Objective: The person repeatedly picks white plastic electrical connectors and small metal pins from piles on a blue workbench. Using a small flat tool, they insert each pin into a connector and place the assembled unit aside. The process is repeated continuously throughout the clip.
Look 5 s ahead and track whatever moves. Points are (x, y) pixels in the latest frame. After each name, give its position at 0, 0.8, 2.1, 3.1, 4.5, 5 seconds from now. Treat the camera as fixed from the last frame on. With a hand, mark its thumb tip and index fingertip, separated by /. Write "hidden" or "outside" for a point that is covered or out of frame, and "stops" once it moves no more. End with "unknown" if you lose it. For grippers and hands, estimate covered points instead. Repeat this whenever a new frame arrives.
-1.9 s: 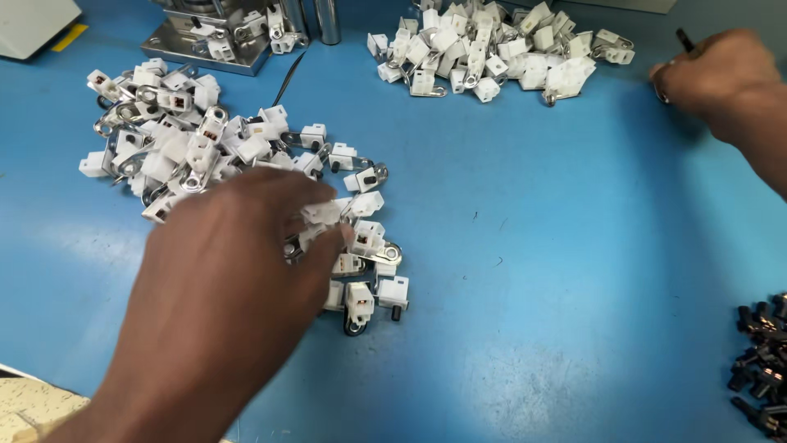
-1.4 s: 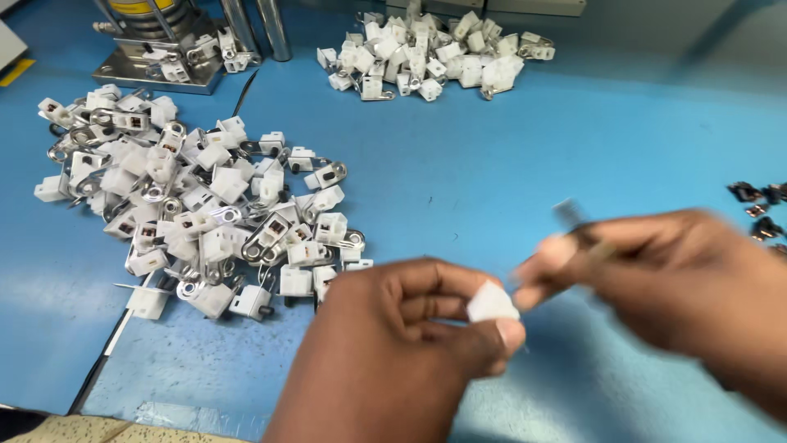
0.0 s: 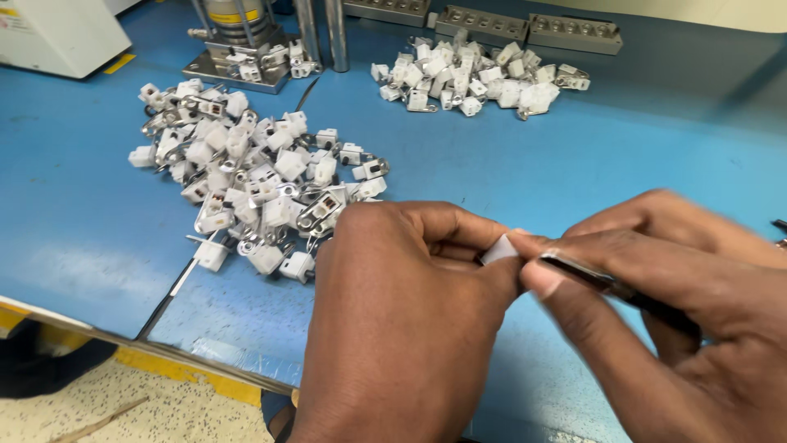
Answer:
metal tweezers: (621, 292) (623, 190) (769, 210) (658, 217) (611, 175) (568, 93)
white plastic connector: (499, 252) (516, 291) hidden hidden hidden hidden
white plastic connector: hidden hidden (472, 305) (504, 276) (493, 271) (331, 180)
left hand: (516, 268)/(499, 280) (535, 311)/(511, 319) (548, 303)/(532, 315) (550, 306)/(497, 302) (540, 294)/(515, 272) (335, 193)/(340, 159)
right hand: (558, 283)/(548, 250) (559, 169)/(514, 182) (670, 248)/(672, 247) (639, 228)/(609, 242) (563, 153)/(549, 149) (536, 107)/(555, 115)

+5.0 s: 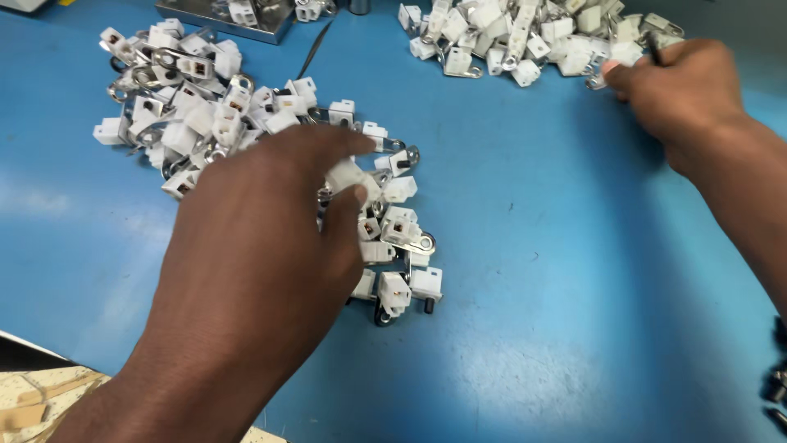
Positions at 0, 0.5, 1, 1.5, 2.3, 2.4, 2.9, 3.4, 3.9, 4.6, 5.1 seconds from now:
metal tweezers: (653, 52) (639, 287) outside outside (786, 311) outside outside (667, 166) (579, 111) outside outside
white plastic connector: (605, 69) (549, 284) (589, 382) (585, 385) (577, 333) (566, 342) (600, 357) (476, 260) hidden hidden hidden
white plastic connector: hidden hidden hidden hidden hidden hidden hidden hidden (535, 101) (641, 400) (654, 372)
small black pin: hidden hidden hidden outside (601, 290) hidden hidden hidden hidden hidden hidden
left hand: (353, 197)/(359, 148) (572, 354)/(539, 285) (610, 425)/(594, 382) (645, 427)/(599, 381) (624, 365)/(574, 338) (623, 375)/(574, 339) (667, 413)/(603, 365) (475, 298)/(466, 276) (362, 235)/(390, 178) (648, 425)/(621, 363) (690, 418)/(658, 368)
right hand: (606, 68)/(627, 80) (592, 294)/(584, 291) (779, 242)/(782, 232) (769, 240)/(773, 225) (651, 311)/(635, 282) (657, 346)/(622, 312) outside (687, 125)/(680, 106) (534, 105)/(551, 139) (775, 266)/(782, 267) (763, 256)/(725, 236)

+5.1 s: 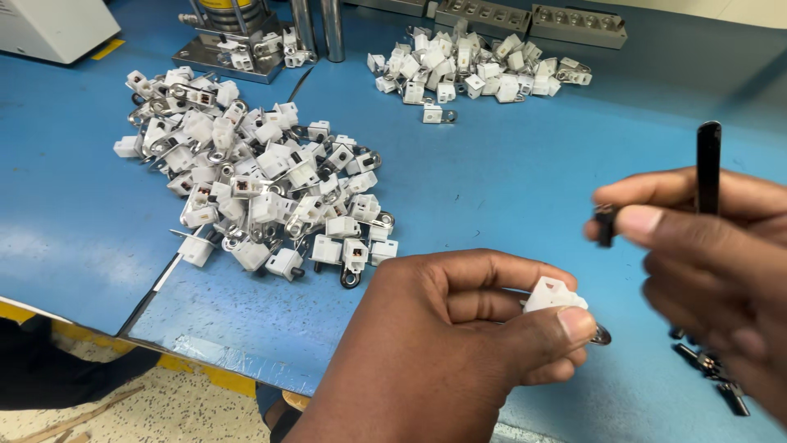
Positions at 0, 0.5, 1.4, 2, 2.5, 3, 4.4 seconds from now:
metal tweezers: (708, 197) (680, 299) (649, 206) (460, 105) (696, 229) outside (643, 253)
white plastic connector: (556, 300) (539, 291) (534, 308) (308, 189) hidden hidden hidden
white plastic connector: (434, 113) (434, 113) (434, 113) (431, 113) (467, 262) (516, 320) (530, 282)
left hand: (575, 322)/(565, 304) (558, 313)/(552, 306) (556, 327)/(556, 320) (321, 190)/(296, 181) (519, 273)/(509, 304) (571, 337)/(525, 343) (577, 322)/(531, 300)
right hand: (658, 229)/(633, 218) (604, 305)/(586, 299) (601, 176)/(582, 164) (446, 130)/(457, 125) (641, 273)/(631, 252) (725, 248)/(726, 237) (597, 258)/(586, 262)

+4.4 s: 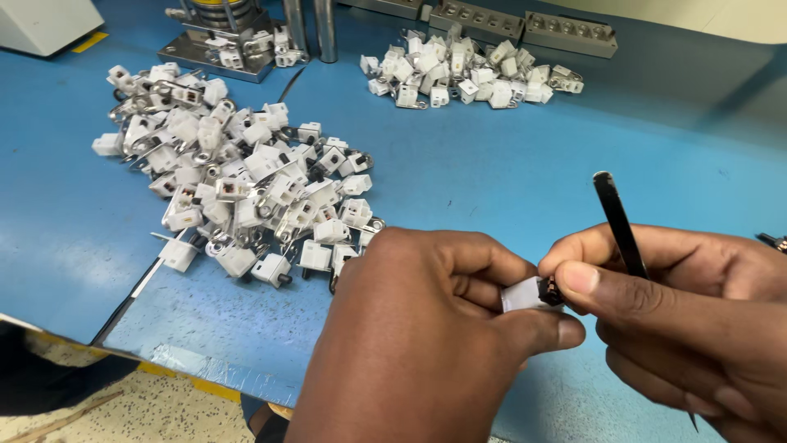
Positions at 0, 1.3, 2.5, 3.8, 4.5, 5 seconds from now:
metal tweezers: (633, 262) (620, 198) (440, 84) (745, 236) (720, 203) (601, 267)
white plastic connector: hidden hidden (414, 109) (537, 295) (505, 313) (472, 325)
small black pin: (550, 290) (524, 275) hidden hidden hidden hidden
small black pin: hidden hidden hidden (678, 259) (662, 227) hidden
left hand: (570, 334)/(523, 310) (562, 316)/(518, 299) (340, 212)/(317, 165) (558, 319)/(536, 310) (522, 345)/(506, 340) (477, 367)/(483, 333)
right hand: (588, 267)/(577, 271) (636, 79)/(612, 76) (410, 116)/(425, 101) (684, 252)/(694, 255) (654, 232)/(660, 234) (521, 291)/(537, 316)

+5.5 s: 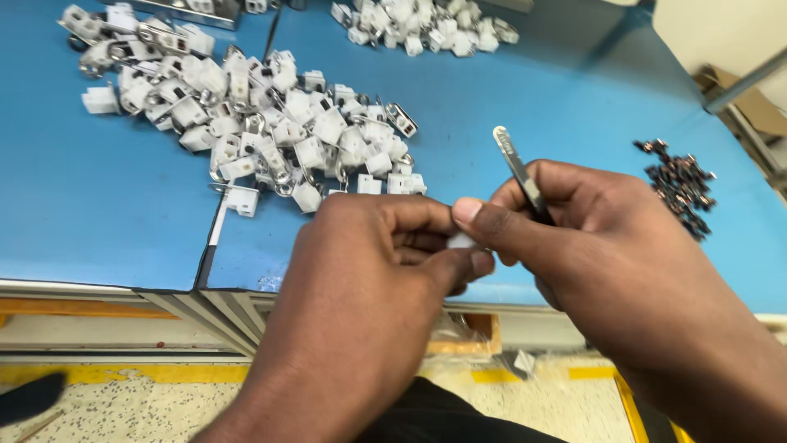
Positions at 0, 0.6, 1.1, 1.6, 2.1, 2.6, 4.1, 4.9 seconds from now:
metal tweezers: (536, 203) (621, 150) (657, 54) (472, 89) (404, 55) (638, 170) (590, 158) (604, 146)
white plastic connector: (462, 241) (475, 232) (514, 179) (399, 176) hidden hidden hidden hidden
white plastic connector: hidden hidden hidden hidden (369, 57) (484, 186) (516, 182) (507, 157)
left hand: (477, 265)/(477, 257) (481, 254)/(474, 245) (531, 194)/(515, 194) (420, 188)/(392, 179) (340, 129)/(309, 80) (514, 202)/(486, 203) (553, 189)/(525, 201) (532, 167)/(499, 192)
right hand: (479, 217)/(512, 243) (641, 108)/(615, 110) (613, 11)/(618, 2) (452, 62)/(450, 63) (374, 64)/(380, 76) (604, 195)/(600, 198) (561, 179)/(559, 168) (536, 137)/(533, 132)

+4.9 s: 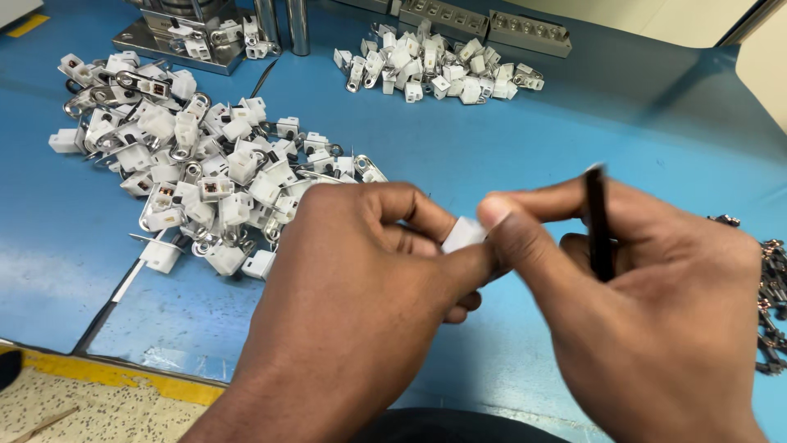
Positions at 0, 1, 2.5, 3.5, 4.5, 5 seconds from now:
metal tweezers: (599, 234) (614, 139) (630, 287) (587, 235) (649, 126) (532, 110)
white plastic connector: (465, 235) (487, 237) hidden hidden hidden hidden
white plastic connector: hidden hidden (368, 72) (465, 256) (503, 252) (370, 174)
left hand: (493, 251)/(453, 277) (518, 262)/(490, 267) (373, 88)/(349, 70) (512, 256)/(503, 259) (524, 278)/(494, 269) (386, 193)/(382, 170)
right hand: (507, 212)/(511, 204) (663, 105)/(639, 95) (579, 297)/(598, 291) (516, 251)/(527, 241) (581, 51)/(572, 34) (515, 81)/(508, 63)

